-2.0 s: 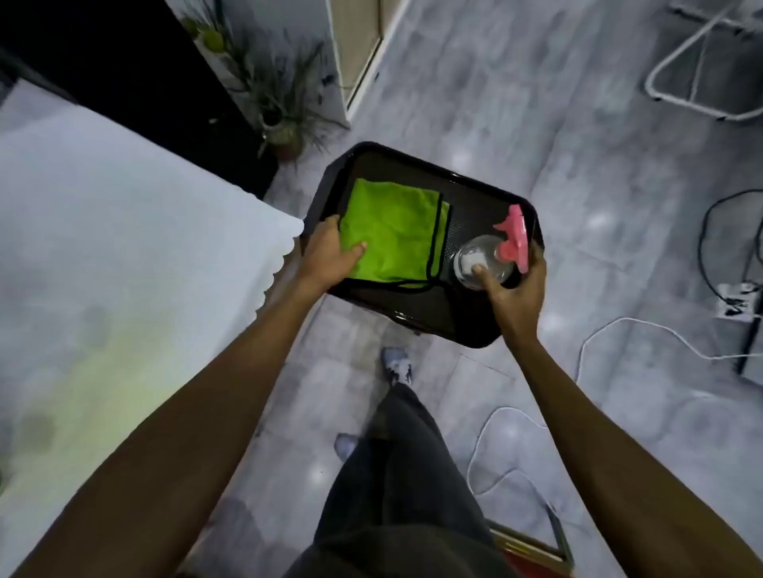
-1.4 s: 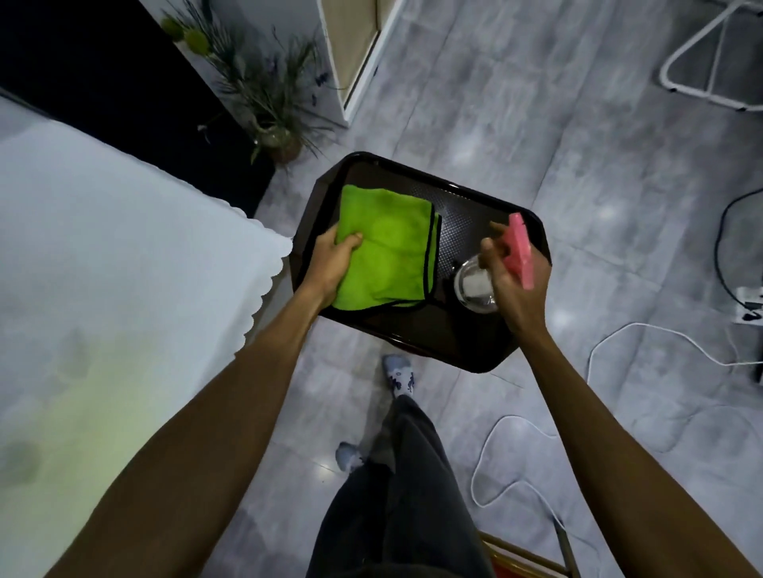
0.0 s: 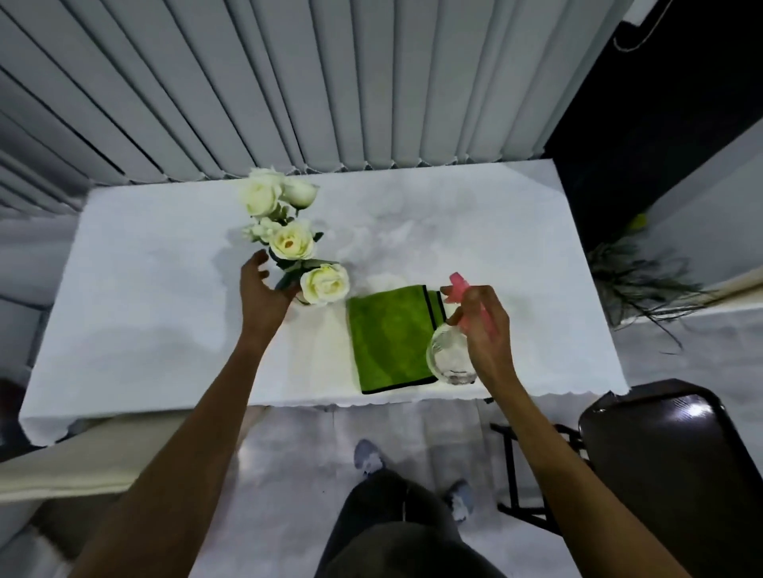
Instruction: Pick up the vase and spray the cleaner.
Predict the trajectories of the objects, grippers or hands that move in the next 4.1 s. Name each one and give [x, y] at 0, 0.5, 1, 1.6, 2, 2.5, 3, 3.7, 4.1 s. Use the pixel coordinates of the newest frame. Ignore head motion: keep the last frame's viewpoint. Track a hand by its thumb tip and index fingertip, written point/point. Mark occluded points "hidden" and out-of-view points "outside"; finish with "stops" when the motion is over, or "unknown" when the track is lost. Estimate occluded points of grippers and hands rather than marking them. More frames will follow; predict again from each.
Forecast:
clear spray bottle with pink trigger: [455, 338] [414, 313] [432, 291] [364, 254] [373, 242] [429, 295] [426, 219] [462, 234] [498, 242]
blue and white vase with white roses: [296, 284] [295, 282] [289, 266] [238, 138] [223, 140] [222, 147] [237, 170] [248, 179] [252, 190]
left hand: [303, 280]/[269, 258] [300, 263]/[285, 243] [280, 222]/[259, 214] [215, 31]/[173, 18] [194, 30]/[146, 20] [189, 42]/[138, 34] [201, 95]/[195, 89] [191, 84]/[212, 80] [196, 103]/[222, 96]
right hand: [470, 282]/[452, 299] [407, 241]/[389, 248] [416, 197]/[401, 222] [291, 95]/[309, 162] [302, 80]/[306, 152] [369, 192]/[342, 210] [384, 56]/[351, 105] [410, 120]/[383, 153] [426, 146]/[406, 177]

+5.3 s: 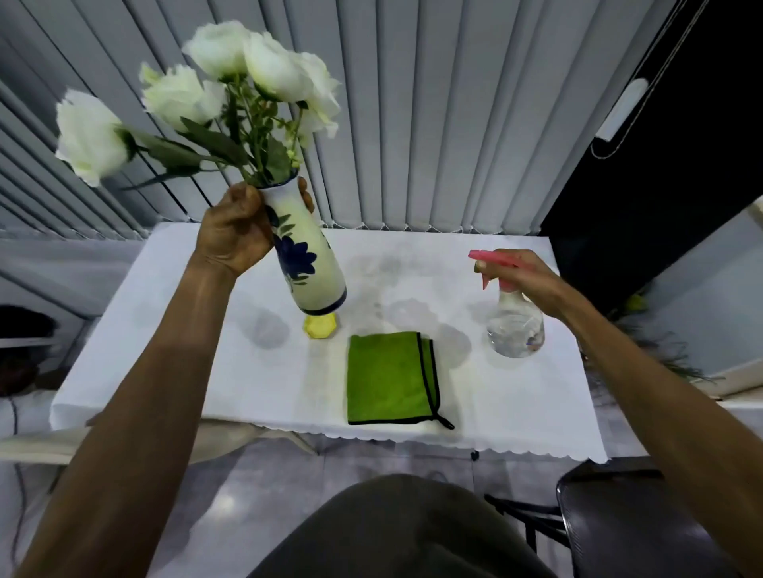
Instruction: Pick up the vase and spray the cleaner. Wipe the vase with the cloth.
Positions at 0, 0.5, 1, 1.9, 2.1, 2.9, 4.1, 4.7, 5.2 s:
green cloth with black trim: [392, 379] [392, 379] [392, 379] [388, 373] [392, 359] [393, 260] [377, 363] [317, 364] [373, 218]
clear spray bottle with pink trigger: [514, 313] [500, 330] [494, 329] stops
blue and white vase with white roses: hidden hidden [314, 293] [319, 296] [320, 299] [365, 289] [368, 248] [344, 268] [337, 265]
right hand: [477, 260]/[469, 260] [498, 303]/[509, 300] [494, 312]/[524, 321] [409, 346]/[416, 353] [407, 327]/[409, 330] [385, 269]/[382, 243] [427, 324]/[402, 323] [378, 313]/[363, 311] [383, 230]/[385, 221]

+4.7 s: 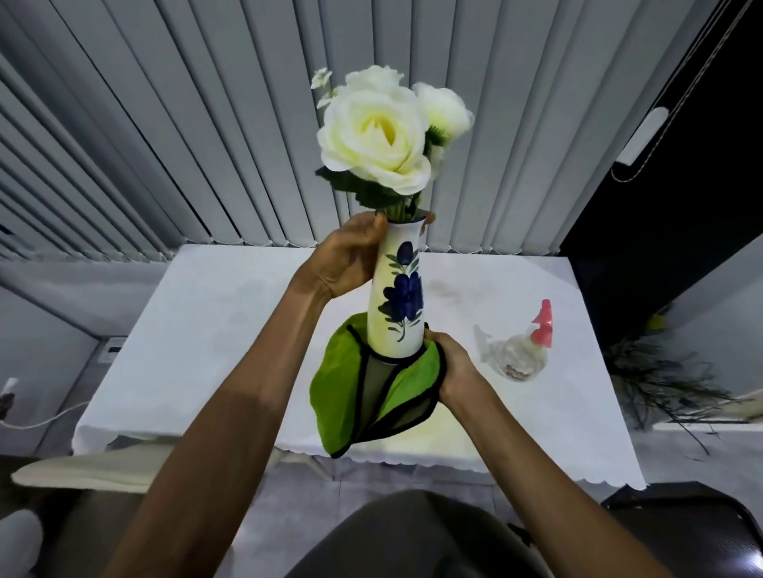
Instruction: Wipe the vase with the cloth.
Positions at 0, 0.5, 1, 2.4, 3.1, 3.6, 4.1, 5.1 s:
green cloth with black trim: [372, 387] [430, 242] [373, 253] [353, 390] [385, 255] [354, 353] [393, 412] [352, 336]
blue and white vase with white roses: [398, 292] [386, 289] [381, 285] [392, 300] [384, 304] [376, 271] [368, 285] [356, 302]
left hand: [402, 221]/[423, 219] [394, 222]/[407, 227] [373, 223]/[391, 228] [379, 228]/[395, 226] [407, 225]/[427, 225] [370, 215]/[385, 234] [346, 202]/[374, 209] [349, 201]/[374, 213]
right hand: [420, 336]/[407, 334] [438, 255]/[435, 247] [373, 302]/[363, 264] [420, 330]/[399, 335] [388, 275]/[423, 222] [345, 405]/[354, 384] [429, 367]/[415, 384] [385, 350]/[404, 303]

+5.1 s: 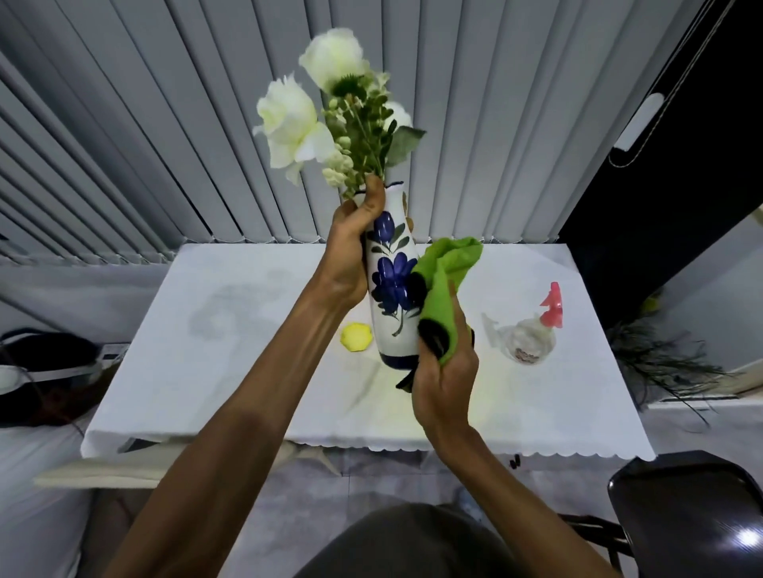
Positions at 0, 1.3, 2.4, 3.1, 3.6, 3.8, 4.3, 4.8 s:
green cloth with black trim: [441, 292] [413, 280] [396, 258] [413, 314] [442, 347] [429, 321] [381, 260] [386, 347]
blue and white vase with white roses: [393, 281] [396, 303] [383, 309] [389, 266] [406, 311] [395, 308] [375, 308] [376, 255]
left hand: [393, 180]/[404, 195] [396, 190]/[418, 200] [385, 215]/[409, 216] [376, 185]/[398, 201] [408, 233]/[406, 237] [390, 216]/[405, 239] [365, 196]/[405, 199] [343, 165]/[381, 188]
right hand: [421, 328]/[437, 282] [395, 251]/[400, 231] [389, 272]/[409, 203] [405, 316]/[415, 272] [437, 321]/[417, 322] [407, 283]/[397, 286] [376, 261]/[395, 192] [371, 394]/[347, 348]

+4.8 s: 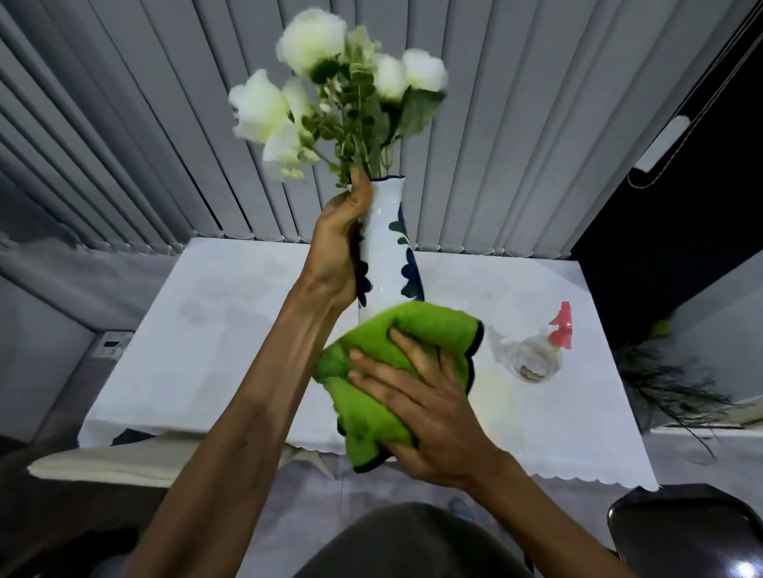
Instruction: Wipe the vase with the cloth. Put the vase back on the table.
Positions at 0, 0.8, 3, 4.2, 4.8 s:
green cloth with black trim: [393, 364] [425, 286] [440, 299] [471, 411] [437, 406]
blue and white vase with white roses: [389, 268] [382, 298] [402, 301] [376, 310] [359, 320]
left hand: [361, 175]/[398, 201] [352, 198]/[395, 211] [379, 206]/[385, 246] [378, 262]/[373, 245] [359, 301]/[354, 291]
right hand: [375, 412]/[353, 362] [406, 252]/[385, 282] [415, 254]/[401, 288] [469, 390]/[464, 395] [425, 435]/[435, 418]

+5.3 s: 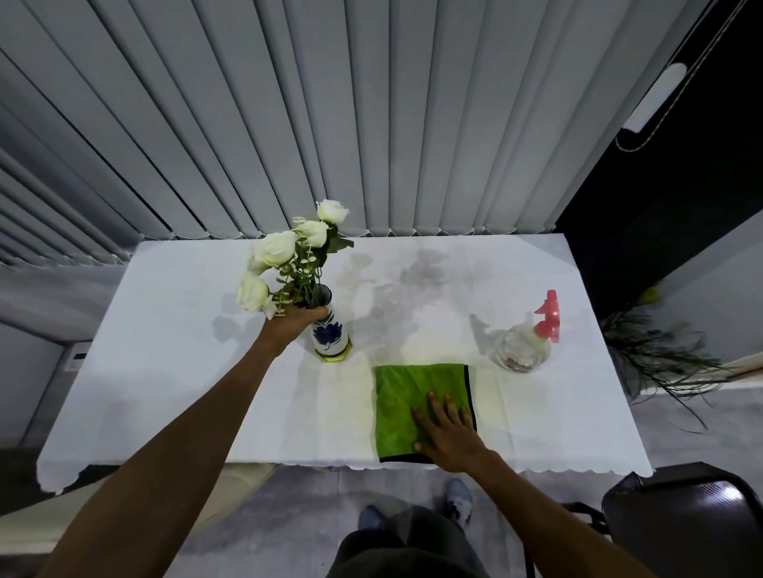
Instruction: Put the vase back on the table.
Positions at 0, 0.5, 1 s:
left hand: [326, 311]/[323, 297] [333, 318]/[327, 304] [337, 320]/[338, 310]

